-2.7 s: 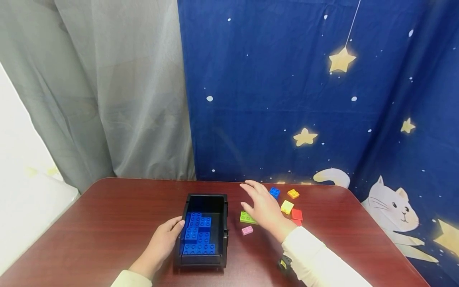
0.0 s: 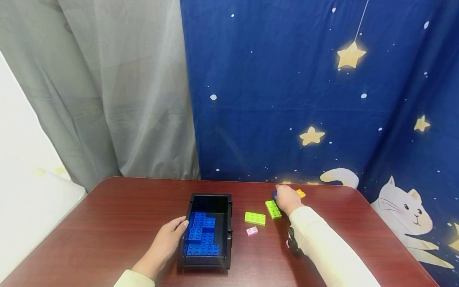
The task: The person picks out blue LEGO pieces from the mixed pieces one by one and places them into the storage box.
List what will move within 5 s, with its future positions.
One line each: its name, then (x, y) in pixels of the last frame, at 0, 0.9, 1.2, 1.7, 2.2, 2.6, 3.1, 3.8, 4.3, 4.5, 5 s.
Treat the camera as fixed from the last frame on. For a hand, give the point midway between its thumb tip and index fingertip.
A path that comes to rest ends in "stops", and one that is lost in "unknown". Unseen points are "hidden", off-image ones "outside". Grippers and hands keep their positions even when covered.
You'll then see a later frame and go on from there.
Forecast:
small blue LEGO brick: (277, 195) (276, 191) (269, 188) (247, 186) (228, 191) (215, 199) (212, 204) (211, 208) (209, 209) stops
right hand: (273, 193) (272, 190) (264, 187) (243, 186) (223, 192) (211, 199) (207, 203) (207, 207) stops

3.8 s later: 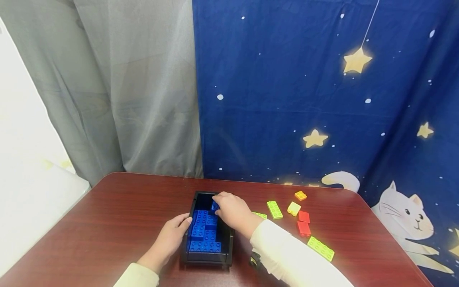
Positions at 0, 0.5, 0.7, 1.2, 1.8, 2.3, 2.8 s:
small blue LEGO brick: (215, 206) (213, 207) (213, 207) (213, 209) (212, 211) (210, 214) (209, 215)

